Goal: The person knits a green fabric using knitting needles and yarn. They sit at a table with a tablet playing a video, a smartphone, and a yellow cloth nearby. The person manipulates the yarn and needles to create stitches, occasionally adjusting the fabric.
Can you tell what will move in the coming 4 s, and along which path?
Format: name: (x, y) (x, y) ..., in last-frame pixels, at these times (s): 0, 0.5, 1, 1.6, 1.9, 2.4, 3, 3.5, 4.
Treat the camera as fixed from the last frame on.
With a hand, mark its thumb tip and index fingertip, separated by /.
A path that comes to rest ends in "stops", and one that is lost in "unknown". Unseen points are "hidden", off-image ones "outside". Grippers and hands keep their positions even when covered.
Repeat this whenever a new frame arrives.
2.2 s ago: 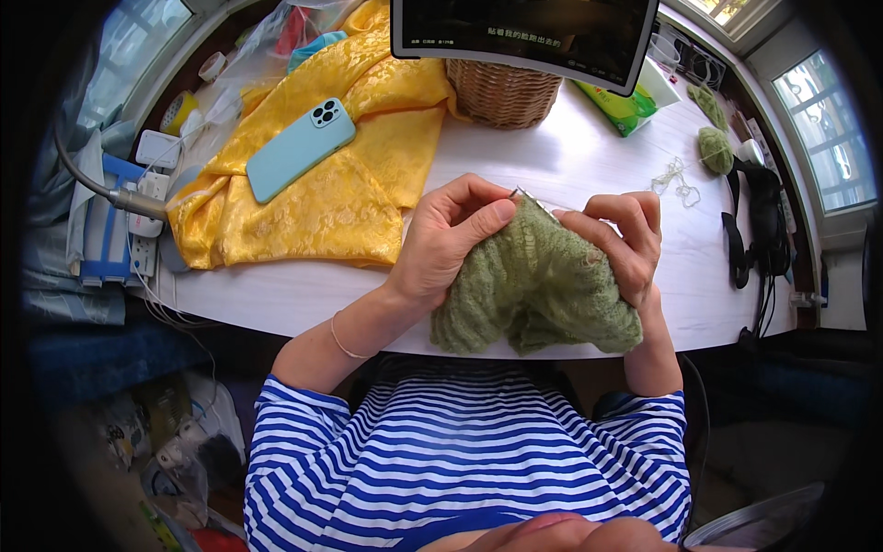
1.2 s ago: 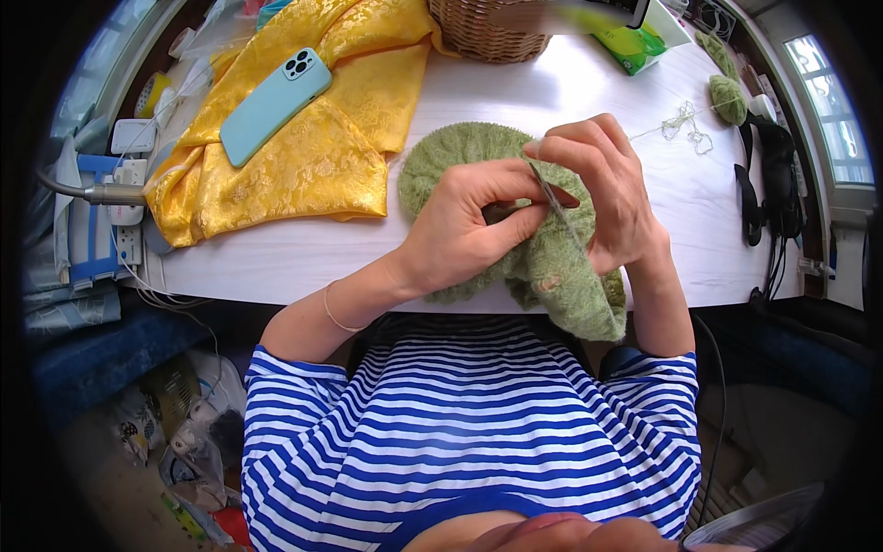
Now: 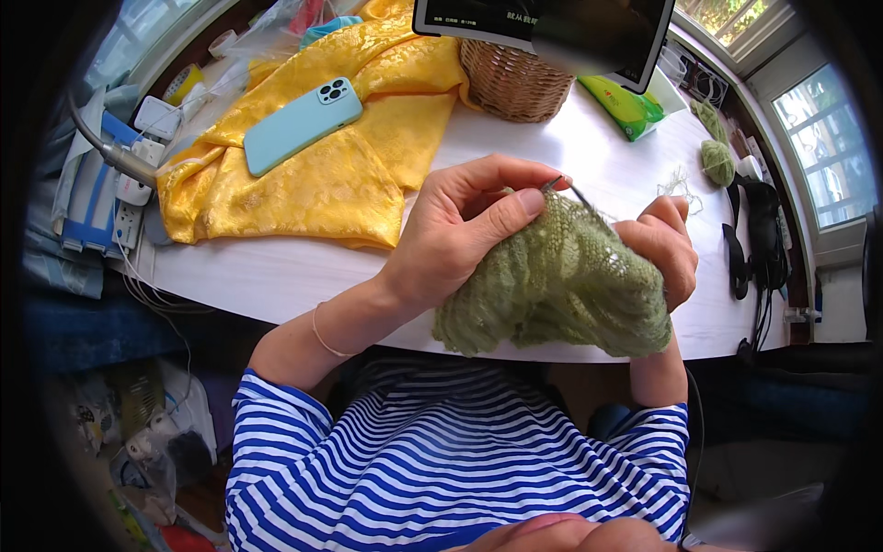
green knitted fabric on knitting needles: (555, 273) (562, 289) (542, 319) (570, 307) (573, 303) (574, 306) (577, 297) (568, 287) (566, 288)
left hand: (536, 200)/(557, 179) (531, 200)/(539, 197) (540, 236)/(548, 231) (519, 206)/(534, 197) (528, 217)/(542, 209) (528, 216)/(542, 206) (541, 228)/(560, 212) (533, 204)/(554, 187) (539, 210)/(559, 194)
right hand: (579, 266)/(605, 226) (578, 258)/(593, 229) (555, 267)/(562, 204) (575, 254)/(568, 234) (588, 245)/(596, 230) (588, 253)/(597, 235) (588, 263)/(609, 229) (585, 267)/(607, 229) (582, 268)/(609, 227)

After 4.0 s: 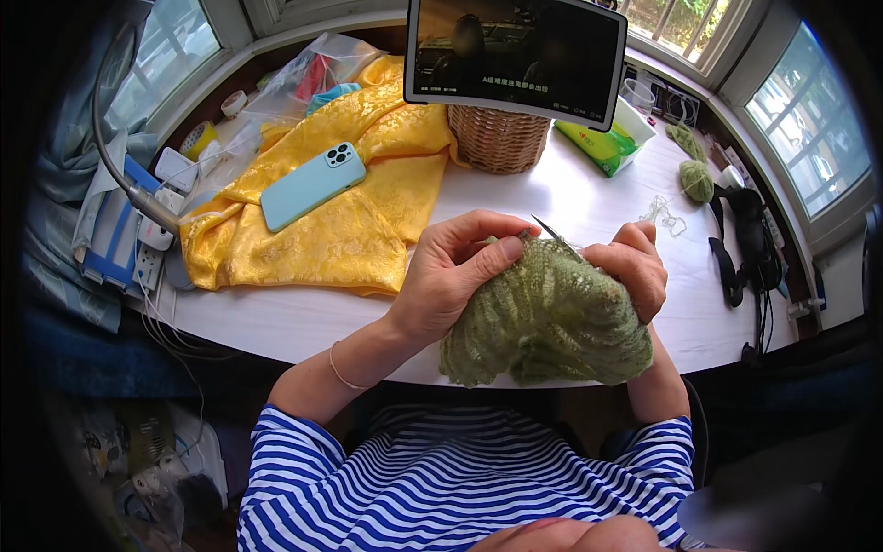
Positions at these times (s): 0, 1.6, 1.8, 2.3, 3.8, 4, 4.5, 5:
green knitted fabric on knitting needles: (548, 310) (542, 312) (539, 312) (541, 318) (542, 337) (542, 329) (540, 311) (546, 307)
left hand: (515, 245)/(532, 231) (512, 247)/(518, 235) (505, 243)/(514, 228) (511, 251)/(524, 234) (542, 292)/(549, 283) (530, 265)/(537, 254) (501, 240)/(512, 218) (517, 246)/(537, 229)
right hand: (561, 292)/(580, 253) (558, 290)/(569, 255) (558, 290)/(570, 255) (545, 311)/(553, 262) (528, 340)/(535, 236) (554, 307)/(578, 244) (561, 295)/(568, 259) (568, 274)/(590, 251)

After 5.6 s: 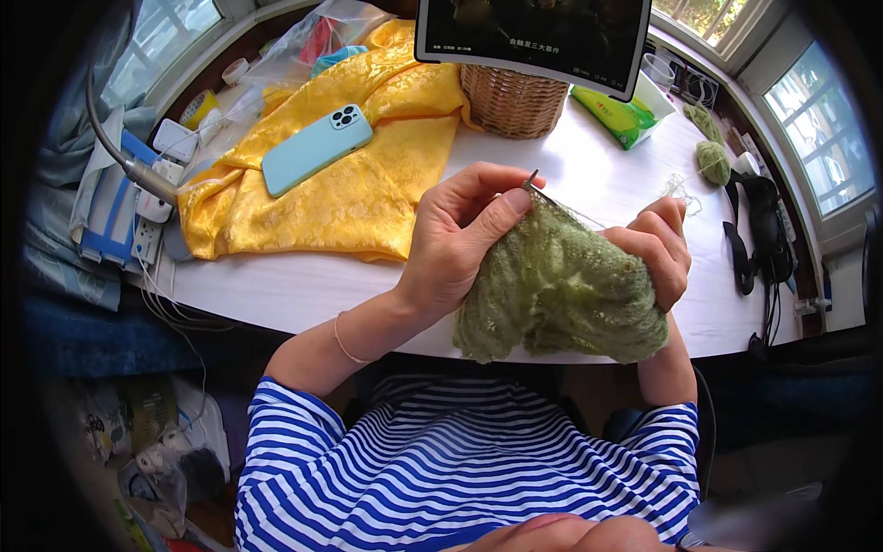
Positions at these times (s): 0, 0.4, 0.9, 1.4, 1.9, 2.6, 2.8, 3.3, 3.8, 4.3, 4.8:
green knitted fabric on knitting needles: (556, 286) (559, 294) (560, 289) (567, 289) (559, 295) (569, 295) (569, 293) (565, 299) (565, 310) (573, 295) (574, 290)
left hand: (518, 199)/(535, 182) (547, 225)/(555, 217) (529, 206)/(538, 186) (547, 227)/(563, 219) (541, 221)/(560, 215) (551, 221)/(569, 215) (540, 211)/(559, 195) (548, 227)/(568, 217) (550, 236)/(568, 234) (552, 226)/(563, 220) (538, 211)/(555, 194)
right hand: (579, 267)/(601, 231) (558, 265)/(592, 229) (572, 266)/(591, 222) (579, 257)/(599, 224) (566, 272)/(593, 223) (591, 262)/(606, 215) (603, 271)/(607, 220) (581, 268)/(590, 219) (564, 302)/(588, 221) (583, 248)/(595, 209) (618, 245)/(618, 227)

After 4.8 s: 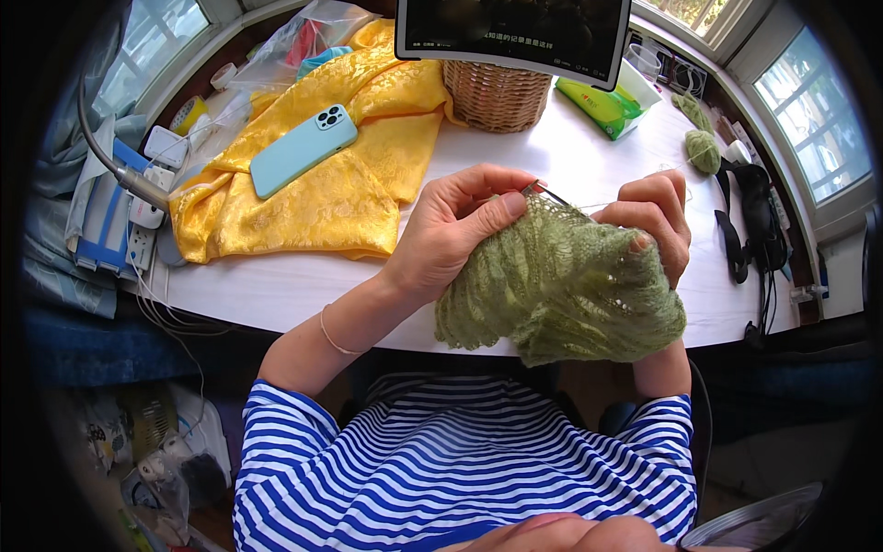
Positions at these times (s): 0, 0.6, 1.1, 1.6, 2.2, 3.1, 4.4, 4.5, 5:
green knitted fabric on knitting needles: (557, 280) (553, 292) (551, 287) (566, 283) (548, 288) (562, 282) (542, 300) (544, 298) (554, 281)
left hand: (518, 202)/(535, 185) (538, 231)/(555, 222) (509, 192)/(528, 201) (536, 224)/(555, 218) (534, 220)/(551, 212) (529, 213)/(546, 208) (548, 250)/(556, 245) (545, 249)/(555, 242) (522, 203)/(541, 185)
right hand: (599, 233)/(600, 216) (541, 277)/(578, 194) (560, 266)/(570, 212) (611, 255)/(596, 198) (552, 271)/(569, 197) (575, 233)/(597, 208) (532, 315)/(539, 200) (536, 305)/(564, 182) (600, 262)/(592, 201)

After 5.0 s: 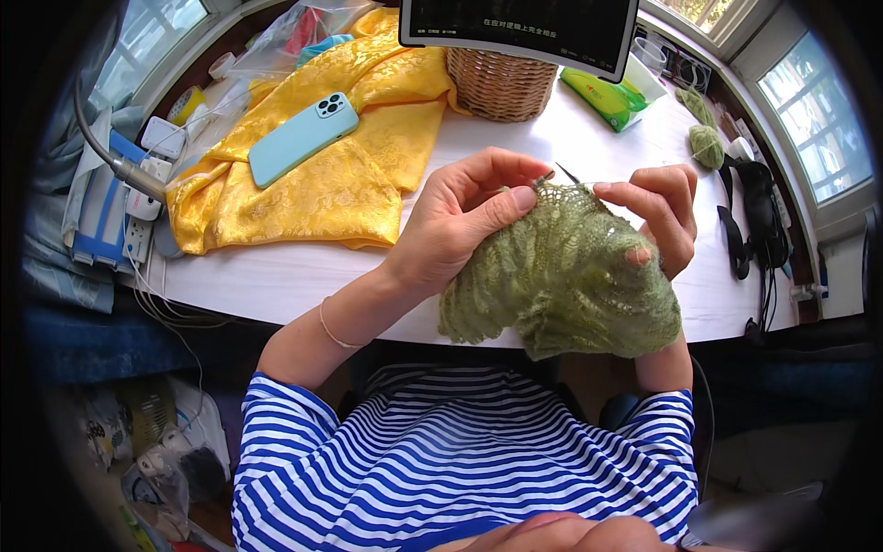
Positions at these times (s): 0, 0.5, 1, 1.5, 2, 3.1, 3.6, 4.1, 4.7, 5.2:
green knitted fabric on knitting needles: (561, 272) (558, 273) (554, 287) (555, 270) (553, 288) (549, 287) (550, 291) (555, 267) (548, 260) (553, 287)
left hand: (530, 192)/(548, 174) (532, 194)/(552, 183) (545, 237)/(561, 231) (515, 182)/(530, 183) (552, 248)/(567, 240) (546, 224)/(566, 212) (547, 251)/(565, 240) (532, 195)/(548, 179) (512, 171)/(525, 157) (547, 225)/(555, 215)
right hand: (610, 253)/(601, 192) (596, 264)/(581, 200) (537, 296)/(556, 180) (573, 229)/(576, 191) (538, 307)/(549, 193) (553, 272)/(585, 190) (538, 309)/(548, 197) (572, 231)/(600, 192) (567, 232)/(588, 201) (548, 279)/(584, 172)

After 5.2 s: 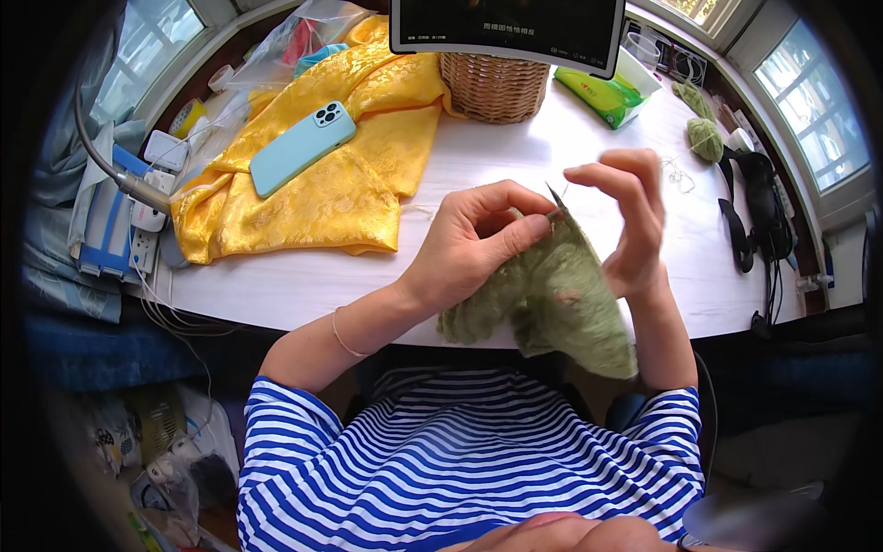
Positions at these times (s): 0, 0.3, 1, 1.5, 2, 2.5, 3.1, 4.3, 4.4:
green knitted fabric on knitting needles: (549, 287) (555, 265) (563, 267) (550, 268) (552, 295) (557, 274) (544, 267) (589, 265) (594, 265)
left hand: (541, 225)/(550, 215) (524, 188)/(527, 157) (546, 199)/(564, 189) (518, 173)/(532, 162) (552, 227)/(562, 218) (524, 190)/(529, 173) (514, 192)/(523, 181) (554, 193)/(582, 184) (564, 184)/(593, 175)
right hand: (544, 279)/(576, 170) (564, 238)/(580, 191) (571, 219)/(595, 191) (571, 238)/(590, 206) (543, 277)/(546, 189) (565, 241)/(577, 199) (543, 211)/(557, 182) (590, 209)/(602, 185) (599, 203)/(615, 178)

